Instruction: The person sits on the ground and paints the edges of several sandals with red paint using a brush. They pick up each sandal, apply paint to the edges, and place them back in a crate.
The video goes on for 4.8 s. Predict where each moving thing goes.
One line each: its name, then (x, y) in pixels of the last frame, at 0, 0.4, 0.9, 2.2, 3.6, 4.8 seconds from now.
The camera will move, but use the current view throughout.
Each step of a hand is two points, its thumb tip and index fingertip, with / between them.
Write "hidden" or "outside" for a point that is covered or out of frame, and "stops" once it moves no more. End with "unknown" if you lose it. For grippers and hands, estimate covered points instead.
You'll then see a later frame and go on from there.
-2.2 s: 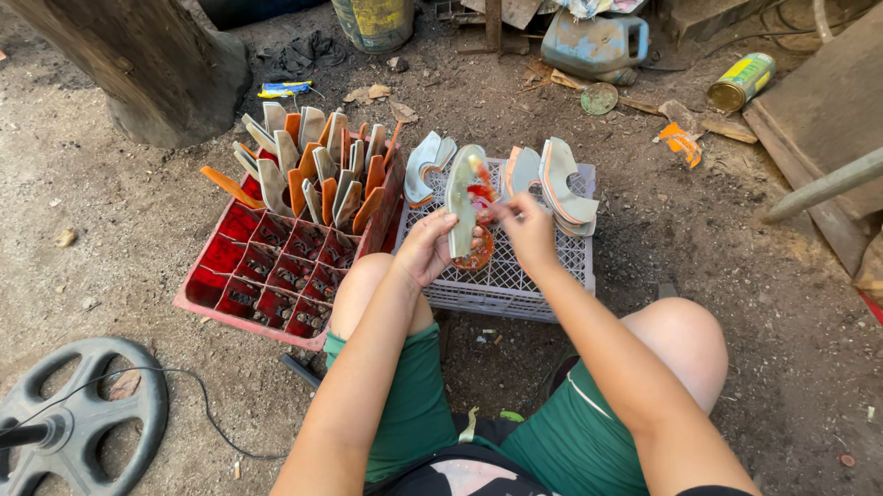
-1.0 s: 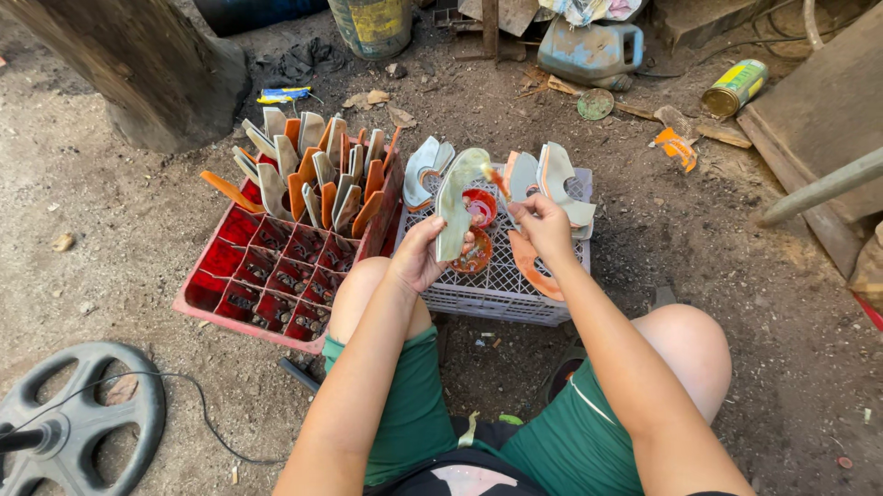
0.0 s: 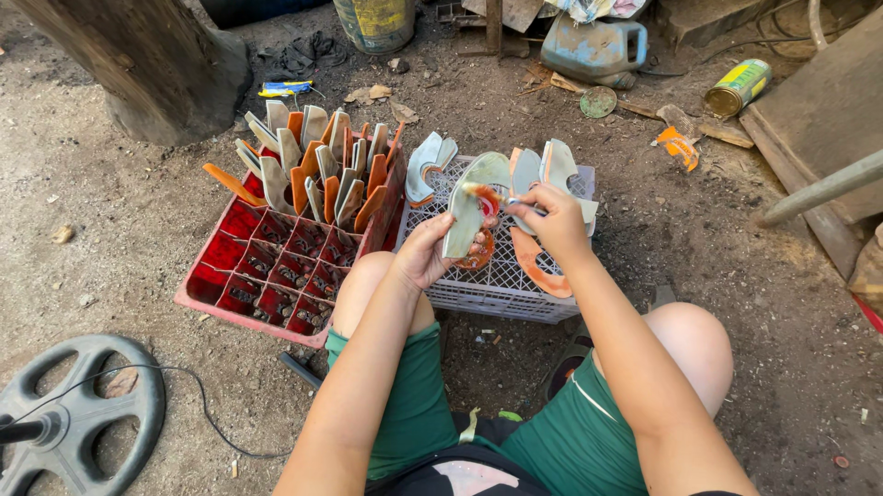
grey-green curved sandal piece: (466, 204) (459, 200) (467, 206) (449, 191) (460, 202) (439, 193)
blue-handled brush: (502, 200) (494, 226) (505, 204) (525, 188) (502, 190) (498, 207)
left hand: (448, 215)/(477, 210) (439, 215)/(466, 212) (447, 222)/(477, 212) (428, 215)/(456, 199) (440, 219)/(466, 209) (434, 209)/(450, 191)
right hand: (510, 212)/(519, 207) (507, 236)/(516, 226) (511, 214)/(517, 211) (529, 203)/(538, 214) (511, 204)/(517, 203) (515, 210)/(504, 200)

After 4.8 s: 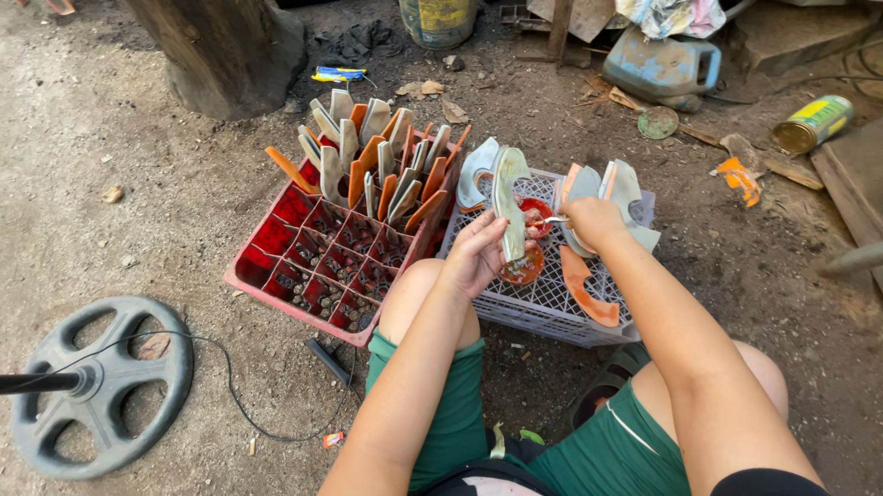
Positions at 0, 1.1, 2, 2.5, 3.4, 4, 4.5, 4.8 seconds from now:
grey-green curved sandal piece: (506, 203) (255, 205) (246, 206) (249, 192) (254, 169) (273, 180) stops
orange curved sandal piece: (579, 291) (579, 291) (579, 291) (579, 291) (579, 291) (579, 291) (579, 291) (543, 258)
left hand: (500, 219)/(516, 201) (285, 213)/(283, 195) (237, 213)/(244, 195) (253, 221)/(251, 203) (258, 159)/(252, 149) (253, 149)/(253, 148) (259, 105)/(215, 65) (503, 182)/(483, 131)
right hand: (568, 224)/(558, 213) (435, 214)/(435, 196) (264, 195)/(268, 179) (258, 217)/(260, 201) (277, 190)/(287, 178) (291, 146)/(294, 149) (546, 149)/(549, 144) (545, 301)/(560, 275)

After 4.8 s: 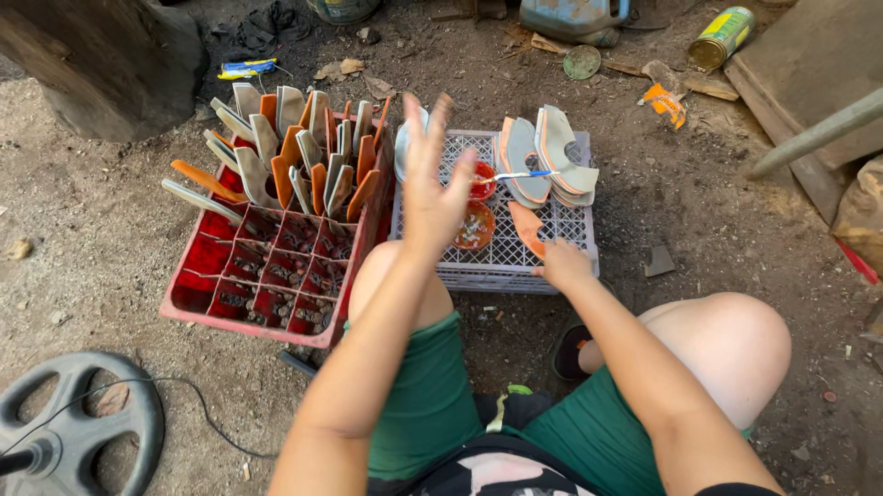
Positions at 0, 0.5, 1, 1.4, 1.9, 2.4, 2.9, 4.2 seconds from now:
blue-handled brush: (516, 175) (516, 175) (550, 185) (527, 188) (528, 180) (544, 171) (553, 204) (549, 161)
orange curved sandal piece: (528, 230) (544, 259) (489, 140) (482, 148) (480, 147) (470, 145) (474, 161) (506, 137)
left hand: (468, 155)/(441, 104) (529, 249)/(548, 259) (481, 143)/(486, 131) (481, 155)/(483, 144) (484, 154)/(483, 144) (465, 150)/(472, 150) (471, 176)/(474, 158) (484, 169)/(488, 162)
right hand: (534, 273)/(547, 246) (539, 283)/(545, 266) (566, 194)/(563, 183) (540, 185)/(540, 184) (528, 197)/(538, 181) (548, 181)/(560, 169) (559, 208)/(565, 200) (540, 177)/(545, 175)

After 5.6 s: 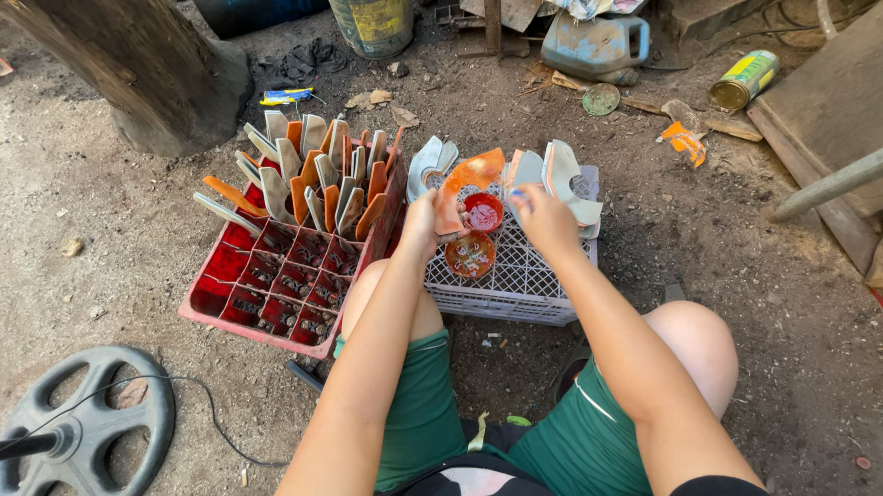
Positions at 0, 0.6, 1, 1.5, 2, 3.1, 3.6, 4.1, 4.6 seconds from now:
blue-handled brush: (509, 189) (528, 173) (532, 168) (519, 199) (539, 182) (531, 183) (491, 248) (471, 254) (504, 219)
orange curved sandal piece: (468, 174) (469, 172) (472, 171) (487, 178) (489, 183) (489, 187) (471, 167) (466, 174) (459, 175)
left hand: (435, 191)/(456, 195) (433, 192)/(451, 196) (437, 188)/(455, 194) (462, 216)/(460, 191) (451, 217)/(457, 196) (452, 224)/(458, 206) (446, 211)/(444, 185) (444, 215)/(442, 190) (440, 217)/(438, 191)
right hand: (514, 198)/(521, 192) (528, 190)/(537, 185) (538, 187)/(546, 185) (532, 205)/(535, 198) (533, 211)/(538, 205) (540, 207)/(544, 203) (499, 256)/(510, 251) (490, 260)/(490, 258) (521, 231)/(526, 229)

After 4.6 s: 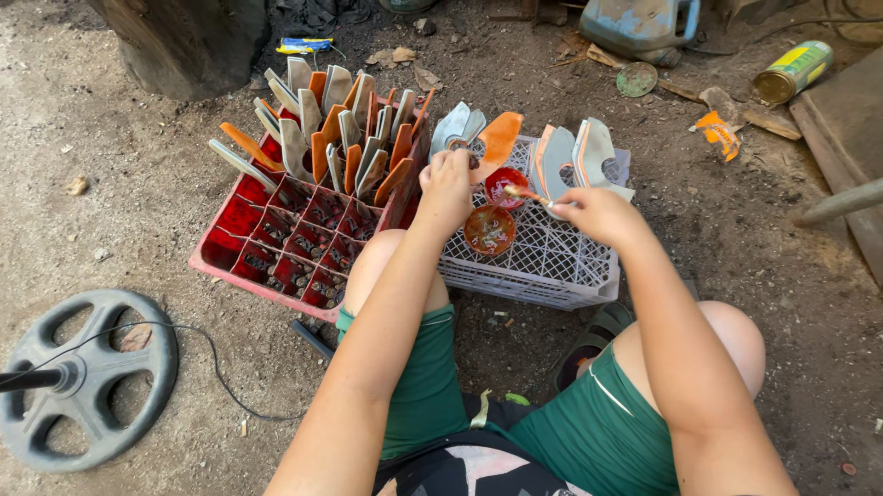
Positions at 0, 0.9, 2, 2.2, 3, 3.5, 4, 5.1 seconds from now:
blue-handled brush: (537, 197) (535, 189) (565, 174) (559, 181) (525, 195) (611, 151) (572, 145) (589, 160)
orange curved sandal piece: (495, 145) (519, 149) (540, 178) (539, 173) (516, 149) (532, 137) (516, 119) (522, 169)
left hand: (470, 188)/(471, 160) (479, 189)/(489, 160) (491, 203)/(504, 180) (495, 206)/(501, 176) (488, 189)/(484, 155) (506, 178)/(493, 149) (497, 150)/(506, 147) (488, 212)/(490, 188)
right hand: (555, 212)/(559, 209) (559, 198)/(565, 192) (576, 191)/(582, 181) (573, 197)/(578, 185) (538, 212)/(545, 205) (607, 165)/(603, 169) (544, 167)/(537, 178) (582, 186)/(590, 195)

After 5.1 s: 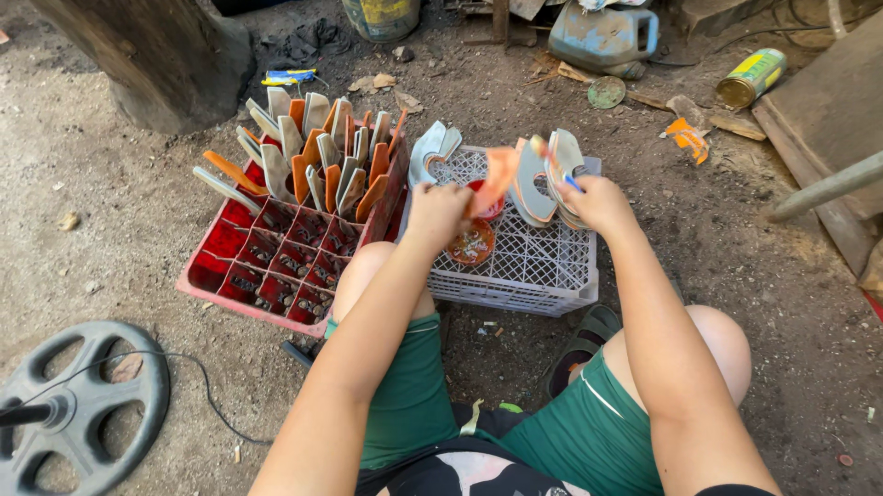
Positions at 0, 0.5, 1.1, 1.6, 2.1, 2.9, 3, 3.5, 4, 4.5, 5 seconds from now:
blue-handled brush: (557, 167) (482, 242) (517, 211) (521, 179) (529, 189) (516, 208) (545, 188) (543, 185) (539, 201) (549, 182) (543, 184)
orange curved sandal piece: (495, 179) (471, 162) (471, 168) (488, 170) (494, 190) (486, 183) (489, 183) (498, 196) (503, 214) (496, 192) (487, 183)
left hand: (465, 221)/(466, 198) (458, 210)/(446, 183) (449, 212)/(445, 195) (456, 213)/(456, 195) (451, 212)/(461, 199) (463, 224)/(460, 207) (462, 221)/(461, 205) (451, 225)/(467, 207) (458, 217)/(468, 212) (452, 219)/(465, 200) (448, 208)/(454, 194)
right hand: (553, 192)/(562, 200) (492, 251)/(488, 244) (533, 217)/(536, 209) (532, 196)/(533, 189) (544, 211)/(541, 201) (530, 223)/(533, 215) (551, 205)/(555, 199) (553, 198)/(557, 190) (558, 212)/(557, 202) (567, 197)/(566, 186) (560, 201)/(559, 192)

